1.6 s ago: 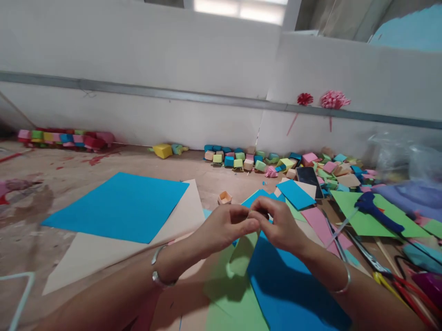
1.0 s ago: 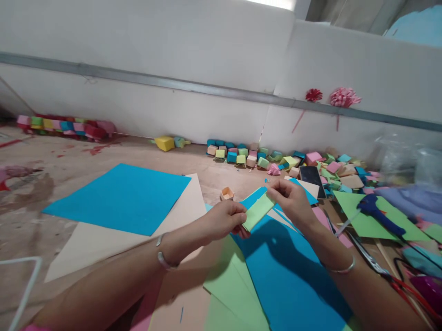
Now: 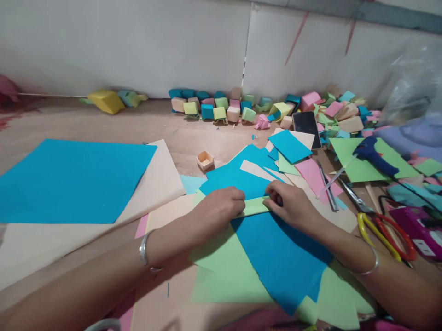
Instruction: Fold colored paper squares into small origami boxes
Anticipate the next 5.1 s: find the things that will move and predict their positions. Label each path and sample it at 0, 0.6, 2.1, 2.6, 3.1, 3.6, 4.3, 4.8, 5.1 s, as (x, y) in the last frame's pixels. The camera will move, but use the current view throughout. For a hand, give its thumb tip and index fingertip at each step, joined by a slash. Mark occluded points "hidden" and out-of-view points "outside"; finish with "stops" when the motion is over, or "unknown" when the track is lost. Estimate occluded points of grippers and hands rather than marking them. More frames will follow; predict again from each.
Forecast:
light green folded origami paper: (254, 206) (260, 201) (247, 213) (246, 218) (242, 194) (257, 220) (278, 206) (269, 214) (259, 203)
left hand: (235, 210)/(236, 219) (256, 212)/(264, 211) (213, 243)/(235, 227) (210, 244)/(225, 235) (269, 199)/(277, 188) (278, 227)/(274, 221) (279, 219)/(286, 217) (278, 213)/(267, 224) (247, 204)/(252, 202)
right hand: (267, 200)/(269, 199) (267, 198)/(274, 200) (272, 206)/(276, 200) (267, 204)/(266, 211) (270, 198)/(265, 199) (280, 230)/(265, 232) (294, 206)/(289, 206) (283, 191)/(285, 200) (273, 190)/(277, 197)

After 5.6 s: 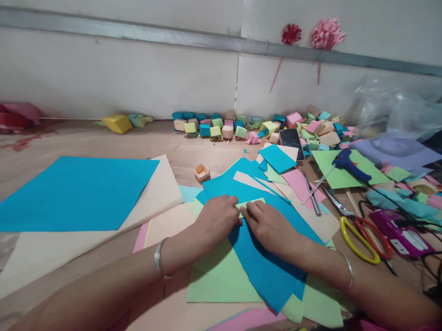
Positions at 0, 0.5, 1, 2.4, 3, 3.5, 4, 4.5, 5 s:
light green folded origami paper: (249, 206) (252, 208) (252, 204) (254, 202) (253, 194) (245, 215) (245, 206) (233, 212) (227, 212)
left hand: (238, 217)/(230, 222) (240, 217)/(231, 222) (238, 205)/(240, 202) (238, 201)/(237, 207) (247, 197)/(241, 205) (237, 219)/(235, 230) (232, 220)/(234, 210) (215, 204)/(219, 197) (220, 210)/(217, 201)
right hand: (252, 216)/(248, 217) (275, 202)/(266, 200) (265, 203)/(263, 206) (267, 194)/(270, 199) (267, 192)/(265, 188) (256, 211)/(259, 210) (256, 207)/(248, 197) (248, 214)/(244, 183) (248, 223)/(241, 223)

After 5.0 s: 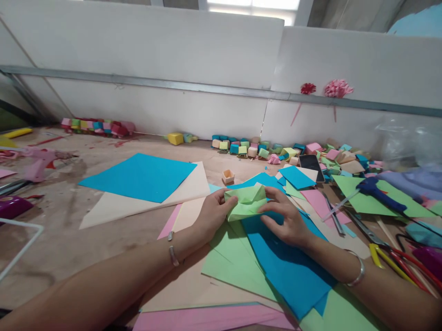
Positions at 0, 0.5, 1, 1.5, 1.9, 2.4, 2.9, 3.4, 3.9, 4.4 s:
light green folded origami paper: (247, 202) (243, 208) (247, 213) (254, 213) (257, 218) (254, 222) (256, 214) (254, 211) stops
left hand: (242, 198)/(239, 194) (238, 197)/(236, 190) (241, 202)/(240, 193) (242, 209)/(240, 196) (242, 222)/(255, 220) (237, 221)/(245, 225) (252, 246)/(240, 230) (248, 216)/(238, 229) (247, 218)/(230, 230) (244, 219)/(229, 230)
right hand: (264, 216)/(258, 214) (259, 217)/(252, 216) (260, 220)/(259, 223) (281, 207)/(277, 208) (273, 208)/(269, 215) (273, 208)/(269, 215) (277, 209)/(270, 214) (275, 213)/(276, 216) (270, 210)/(274, 212) (276, 211)/(276, 211)

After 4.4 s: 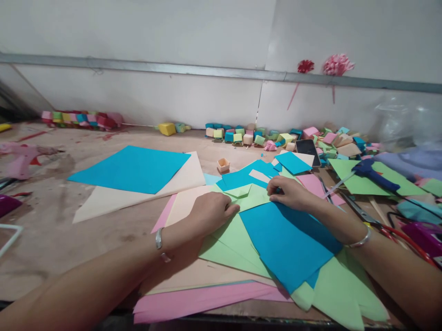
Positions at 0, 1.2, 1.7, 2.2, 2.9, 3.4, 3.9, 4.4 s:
light green folded origami paper: (249, 198) (240, 208) (259, 227) (252, 195) (247, 196) (247, 197) (247, 197) (241, 198)
left hand: (238, 206)/(224, 217) (232, 198)/(230, 188) (233, 208)/(246, 209) (238, 207)/(230, 213) (239, 200)/(227, 207) (239, 206)/(229, 199) (237, 207)/(225, 199) (212, 211)/(205, 205)
right hand: (271, 197)/(271, 196) (267, 201)/(263, 200) (271, 195)/(271, 200) (271, 189)/(262, 182) (260, 196)/(260, 194) (258, 202)/(258, 194) (271, 201)/(264, 193) (271, 201)/(262, 194)

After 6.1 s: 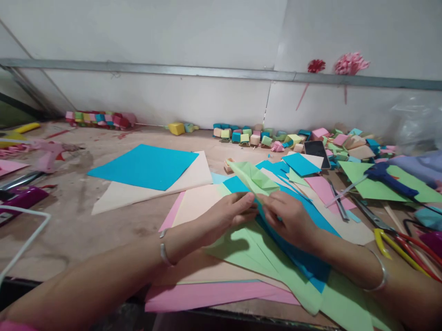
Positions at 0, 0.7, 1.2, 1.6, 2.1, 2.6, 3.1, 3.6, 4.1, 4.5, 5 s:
light green folded origami paper: (256, 185) (249, 203) (252, 211) (257, 219) (264, 227) (265, 223) (264, 226) (266, 229) (272, 236) (275, 242) (272, 238)
left hand: (259, 197)/(264, 208) (246, 213)/(263, 193) (254, 210)/(267, 199) (260, 217)/(271, 199) (264, 215)/(266, 192) (261, 213)/(269, 195) (260, 210)/(262, 194) (260, 210)/(261, 204) (261, 210)/(256, 209) (256, 219)/(261, 216) (261, 216)/(262, 214)
right hand: (265, 209)/(255, 207) (262, 213)/(252, 203) (262, 214)/(252, 208) (265, 207)/(267, 209) (270, 203)/(269, 205) (268, 203)/(270, 204) (266, 204)/(266, 200) (267, 204)/(267, 201) (264, 209)/(260, 211) (266, 214)/(266, 217) (259, 214)/(265, 210)

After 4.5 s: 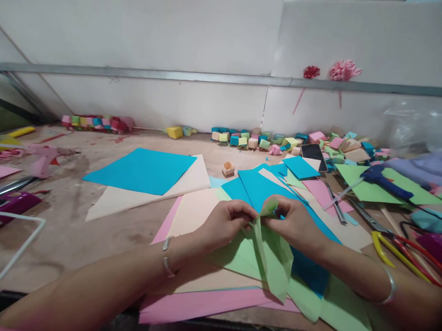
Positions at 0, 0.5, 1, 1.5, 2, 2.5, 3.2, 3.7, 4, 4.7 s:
light green folded origami paper: (274, 246) (270, 243) (269, 246) (260, 262) (241, 233) (243, 239) (245, 246) (245, 248) (245, 245) (253, 264)
left hand: (254, 224)/(260, 220) (260, 221)/(260, 218) (260, 223)/(260, 222) (256, 238)/(259, 228) (240, 207)/(247, 205) (245, 218)/(245, 216) (251, 222)/(252, 221) (254, 222)/(249, 223) (252, 220)/(249, 219) (246, 229)/(249, 231)
right hand: (264, 218)/(265, 221) (257, 219)/(263, 214) (262, 218)/(258, 220) (262, 229)/(252, 204) (258, 210)/(255, 206) (252, 214)/(253, 219) (253, 212)/(252, 223) (252, 213)/(251, 226) (255, 214)/(253, 221) (260, 228)/(258, 230)

